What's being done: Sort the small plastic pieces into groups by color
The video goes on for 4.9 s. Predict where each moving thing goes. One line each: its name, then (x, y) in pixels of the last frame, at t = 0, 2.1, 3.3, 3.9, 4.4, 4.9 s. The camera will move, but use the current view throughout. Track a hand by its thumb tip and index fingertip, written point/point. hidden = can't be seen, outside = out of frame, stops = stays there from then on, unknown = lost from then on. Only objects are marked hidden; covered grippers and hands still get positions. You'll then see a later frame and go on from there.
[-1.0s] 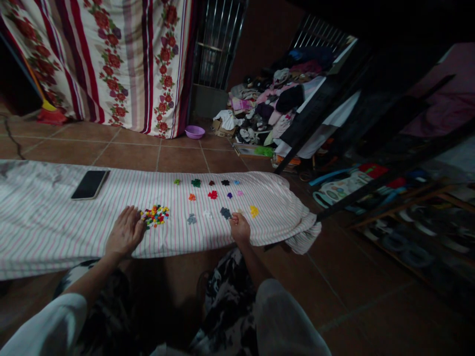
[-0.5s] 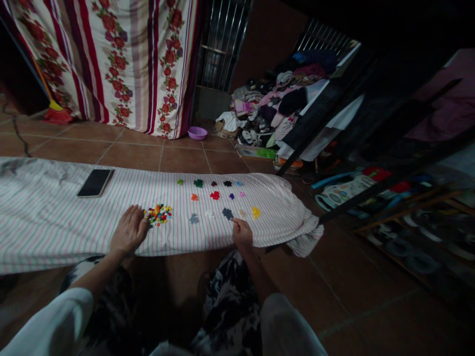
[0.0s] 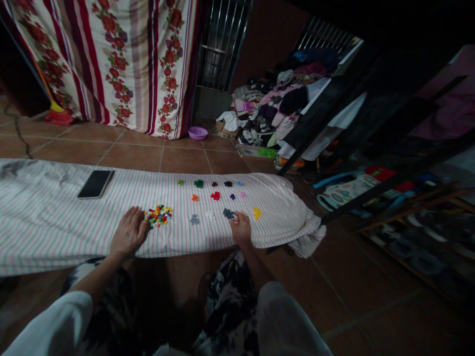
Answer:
light blue plastic piece: hidden hidden (172, 218) (173, 215) (222, 193) (243, 184)
right hand: (232, 219)/(232, 214) (144, 253)/(142, 247) (174, 220)/(172, 218) (175, 217)/(171, 215) (223, 195)/(221, 193) (244, 186)/(244, 185)

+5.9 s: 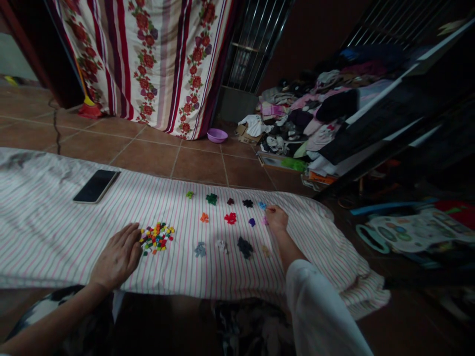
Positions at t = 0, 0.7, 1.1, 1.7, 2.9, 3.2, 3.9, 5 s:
pink plastic piece: hidden hidden hidden hidden (158, 232) (167, 228) (205, 218) hidden
right hand: (269, 210)/(267, 210) (210, 215)/(210, 218) (163, 246)/(159, 241) (160, 240)/(155, 239) (158, 236)/(157, 235) (166, 234)/(166, 231) (206, 221)/(204, 218) unknown

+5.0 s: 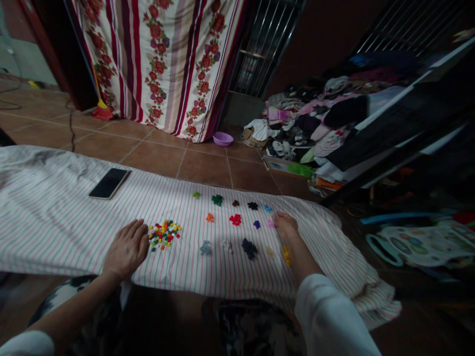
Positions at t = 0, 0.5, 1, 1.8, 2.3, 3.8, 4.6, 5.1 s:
white plastic piece: hidden hidden hidden hidden (160, 241) hidden (227, 250) (228, 247)
left hand: (146, 238)/(149, 229) (146, 237)/(148, 228) (146, 238)/(148, 228) (143, 235)/(148, 227) (143, 235)/(147, 228) (158, 255)/(151, 226) stops

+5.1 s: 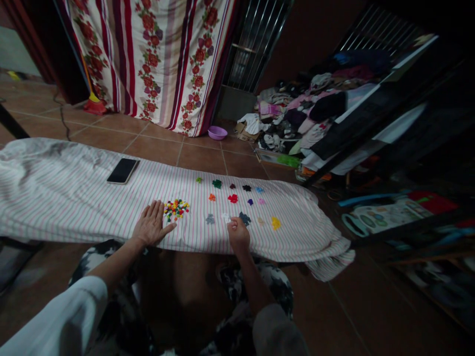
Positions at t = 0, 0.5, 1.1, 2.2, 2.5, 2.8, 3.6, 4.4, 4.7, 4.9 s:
white plastic piece: hidden hidden (185, 210) (187, 206) (196, 204) (218, 205) (227, 213) hidden hidden hidden
right hand: (233, 224)/(231, 220) (200, 223)/(196, 221) (188, 212)/(184, 209) (189, 208)/(187, 208) (197, 206)/(195, 207) (218, 206)/(217, 206) (231, 213)/(227, 214) (225, 220)/(224, 213) stops

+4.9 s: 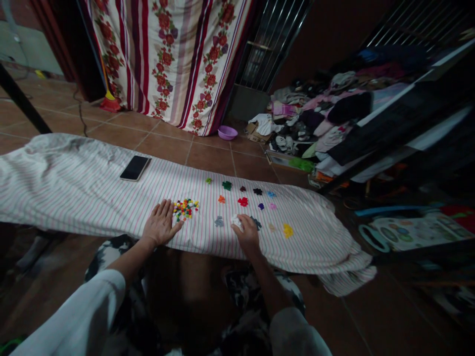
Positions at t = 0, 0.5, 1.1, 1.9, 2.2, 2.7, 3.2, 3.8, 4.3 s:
white plastic piece: hidden hidden hidden hidden (175, 206) (220, 205) (238, 214) (238, 215) hidden
right hand: (235, 223)/(235, 217) (201, 220)/(197, 218) (175, 216)/(172, 213) (175, 211)/(173, 211) (175, 210)/(173, 211) (222, 210)/(218, 206) (241, 218)/(238, 214) stops

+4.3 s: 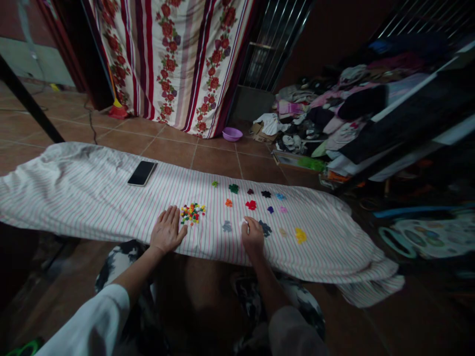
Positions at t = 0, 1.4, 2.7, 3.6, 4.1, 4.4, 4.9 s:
small pale plastic piece: hidden hidden hidden hidden hidden (186, 204) (205, 204)
left hand: (185, 226)/(179, 210) (179, 218)/(182, 210) (175, 213)/(180, 202) stops
right hand: (246, 224)/(243, 219) (192, 215)/(188, 210) (192, 213)/(188, 211) (187, 208)/(188, 210) (185, 208)/(185, 209) (189, 203)/(187, 205) (207, 203)/(206, 206)

